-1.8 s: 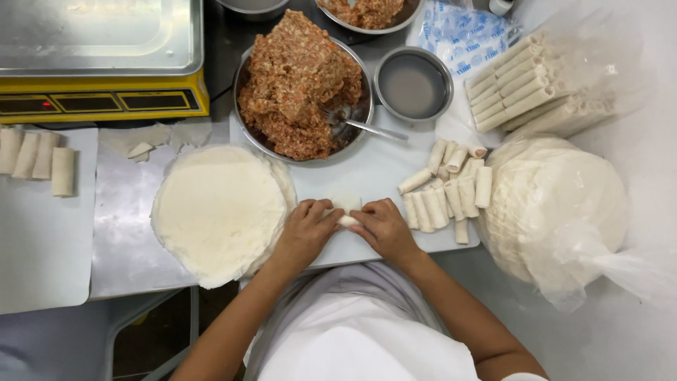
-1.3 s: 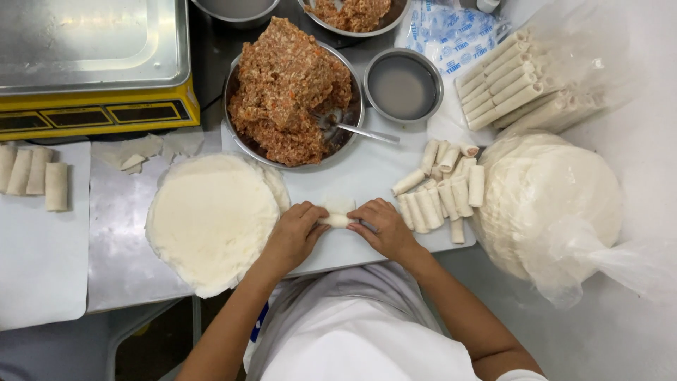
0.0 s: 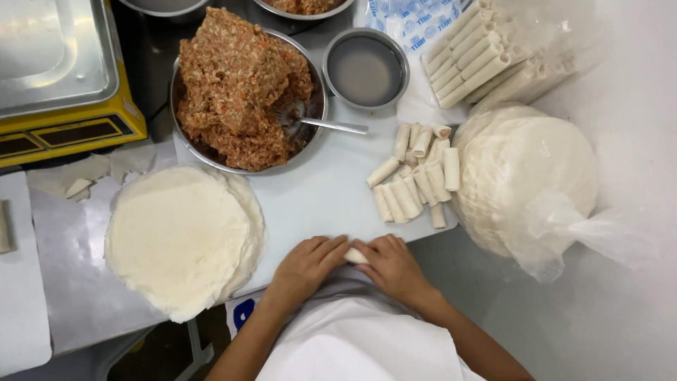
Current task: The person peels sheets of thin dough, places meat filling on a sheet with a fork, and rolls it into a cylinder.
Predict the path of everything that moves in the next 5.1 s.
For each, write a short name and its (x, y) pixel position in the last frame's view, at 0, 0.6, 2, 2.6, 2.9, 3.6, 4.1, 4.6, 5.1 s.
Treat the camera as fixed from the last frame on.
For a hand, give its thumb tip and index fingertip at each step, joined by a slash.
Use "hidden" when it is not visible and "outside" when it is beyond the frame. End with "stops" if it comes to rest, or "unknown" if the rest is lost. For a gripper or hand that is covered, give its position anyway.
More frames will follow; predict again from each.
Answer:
white spring roll: (355, 255) (415, 193) stops
stack of round dough sheets: (183, 241) (183, 241) (183, 241) (183, 241) (183, 241) (183, 241) (183, 241) (161, 220) (191, 253)
round layer of dough sheets: hidden hidden (171, 232) outside (263, 242) (336, 241) (319, 238) (365, 245) (249, 246)
round layer of dough sheets: hidden hidden hidden hidden (142, 249) outside (306, 242) (358, 252) hidden
left hand: (343, 260)/(351, 245) (204, 252)/(200, 248) (189, 254)/(190, 243) outside (289, 330)/(283, 281) outside (281, 261)/(248, 223) (175, 271)/(166, 242) (130, 318)/(132, 300)
right hand: (358, 266)/(353, 244) (425, 218)/(429, 198) (245, 261)/(240, 256) (208, 264)/(197, 249) (322, 221)/(279, 230) (361, 253)/(346, 228) (355, 229)/(350, 211) (397, 261)/(385, 238) (287, 253)/(249, 218)

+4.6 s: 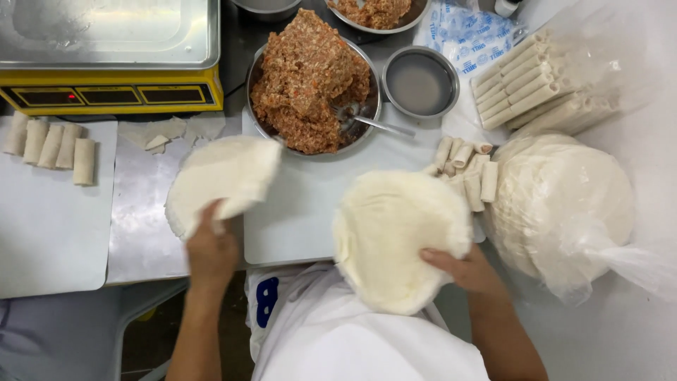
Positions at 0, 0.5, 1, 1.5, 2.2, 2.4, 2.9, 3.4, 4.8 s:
stack of round dough sheets: (222, 185) (248, 216) (219, 199) stops
thin dough wrapper: hidden hidden hidden hidden hidden (416, 230) (302, 251) (260, 264) (359, 238)
round layer of dough sheets: (402, 239) (297, 220) hidden hidden hidden hidden hidden hidden hidden
left hand: (223, 234)/(222, 206) (177, 268)/(184, 250) (336, 260)/(328, 226) (320, 257)/(319, 227) (284, 248)/(280, 219) (234, 239)/(220, 194) (263, 234)/(252, 210) (180, 298)/(176, 280) (336, 242)/(312, 185)
right hand: (431, 259)/(422, 236) (341, 223)/(306, 192) (310, 278)/(352, 256) (318, 276)/(332, 251) (414, 210)/(410, 202) (462, 216)/(457, 203) (317, 245)/(322, 255) (258, 211)/(213, 209) (362, 240)/(356, 241)

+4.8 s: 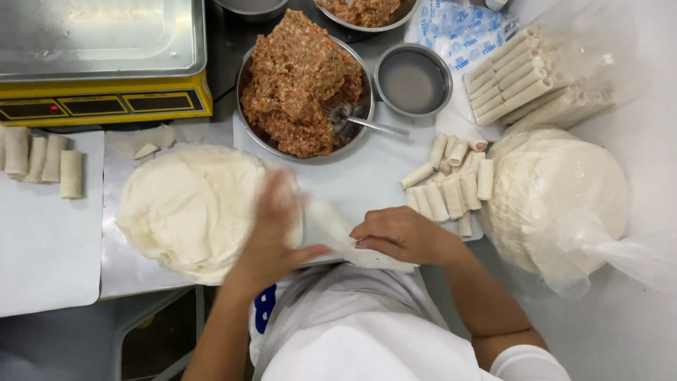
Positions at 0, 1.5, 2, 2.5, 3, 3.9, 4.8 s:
metal fork: (370, 124) (357, 117) (358, 120) (381, 185) (388, 229) (363, 123) (363, 123)
thin dough wrapper: (354, 238) (355, 201) (355, 201) (355, 201) (355, 201) (354, 196) (364, 198)
left hand: (332, 242)/(306, 186) (359, 260)/(357, 240) (367, 269)/(366, 250) (347, 242)/(328, 212) (352, 246)/(341, 211) (342, 237)/(343, 228) (329, 239)/(335, 227)
right hand: (358, 239)/(352, 241) (369, 134)/(372, 123) (369, 126)/(359, 116) (418, 191)/(402, 186) (430, 233)/(412, 232) (351, 234)/(345, 220) (347, 234)/(340, 223)

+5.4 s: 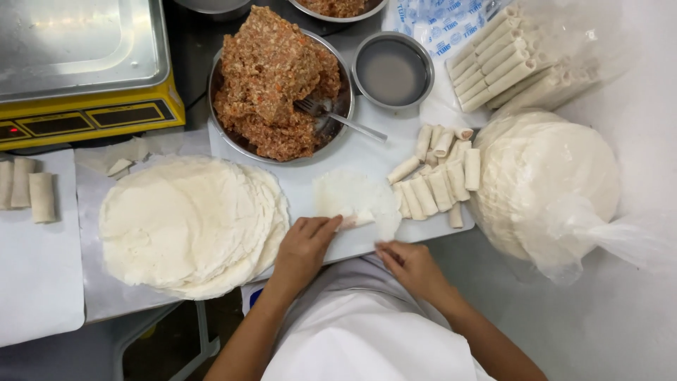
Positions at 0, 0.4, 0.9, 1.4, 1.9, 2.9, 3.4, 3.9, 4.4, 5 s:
thin dough wrapper: (354, 206) (337, 209) (331, 217) (330, 216) (326, 207) (335, 206) (334, 201) (336, 188) (349, 213) hidden
left hand: (331, 233)/(341, 220) (324, 242)/(327, 214) (325, 249)/(331, 241) (326, 259)/(329, 239) (323, 229)/(326, 222) (328, 217)/(330, 206) (322, 214)/(324, 198) (320, 196)/(321, 187) (335, 197)/(333, 198) (442, 113)/(451, 111)
right hand: (379, 254)/(376, 250) (349, 237)/(340, 232) (334, 234)/(328, 191) (329, 204)/(333, 161) (337, 226)/(334, 221) (334, 219)/(336, 205) (336, 212)/(335, 204) (336, 195)/(333, 184) (348, 207)/(345, 193) (440, 208)/(453, 197)

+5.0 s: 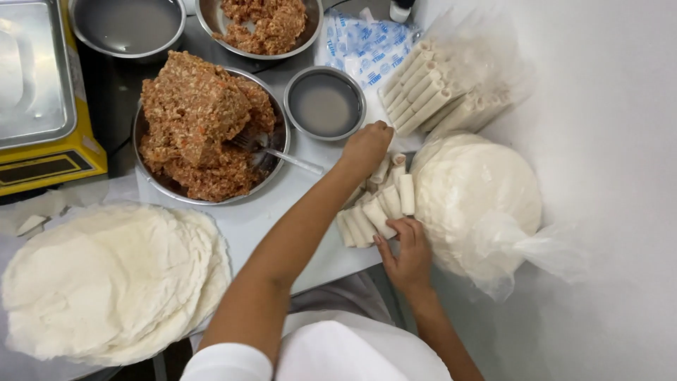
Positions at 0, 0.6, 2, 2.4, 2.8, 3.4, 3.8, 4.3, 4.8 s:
white spring roll: (379, 217) (378, 216) (383, 222) (343, 239) (306, 238) (318, 242) (301, 246) (333, 237) (329, 246)
small clear plastic bag: (400, 138) (417, 129) (262, 261) (250, 254) stops
white spring roll: hidden hidden hidden hidden (365, 219) (326, 245) (328, 256) (338, 271) (338, 271)
left hand: (377, 140)/(384, 138) (400, 122)/(395, 127) (312, 279)/(296, 235) (299, 274)/(286, 235) (309, 246)/(307, 221) (319, 231)/(325, 210) (298, 232)/(298, 221) (334, 223)/(340, 203) (328, 232)/(338, 212)
right hand: (377, 235)/(389, 223) (380, 227)/(391, 217) (389, 238)/(390, 226) (352, 255)/(350, 242) (367, 218)/(376, 204) (337, 239)/(339, 221) (340, 263)/(342, 250) (350, 236)/(353, 216) (352, 242)/(346, 222)

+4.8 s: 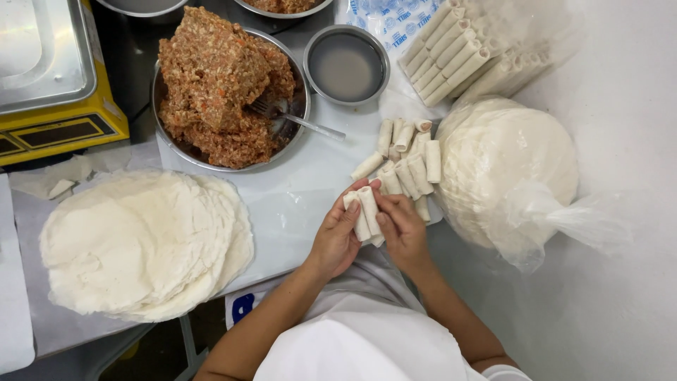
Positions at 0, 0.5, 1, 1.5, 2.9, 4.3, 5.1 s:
white spring roll: (357, 215) (295, 234) (336, 221) (321, 226) (317, 226) (335, 217) (326, 232)
white spring roll: (370, 211) (306, 222) (349, 215) (331, 218) (330, 218) (348, 213) (339, 228)
white spring roll: hidden hidden (375, 196) (366, 201) (343, 208) (360, 207) (351, 224)
white spring roll: hidden hidden (388, 196) (385, 199) (379, 152) stops
left hand: (357, 200)/(366, 180) (324, 217)/(325, 217) (365, 207)/(362, 188) (344, 209)/(340, 192) (346, 209)/(347, 190) (370, 209)/(366, 188) (354, 216)/(356, 199)
right hand: (382, 211)/(375, 191) (416, 184)/(416, 175) (392, 205)/(396, 184) (384, 208)/(392, 195) (342, 220)/(347, 195) (402, 197)/(419, 176) (332, 255)/(362, 200)

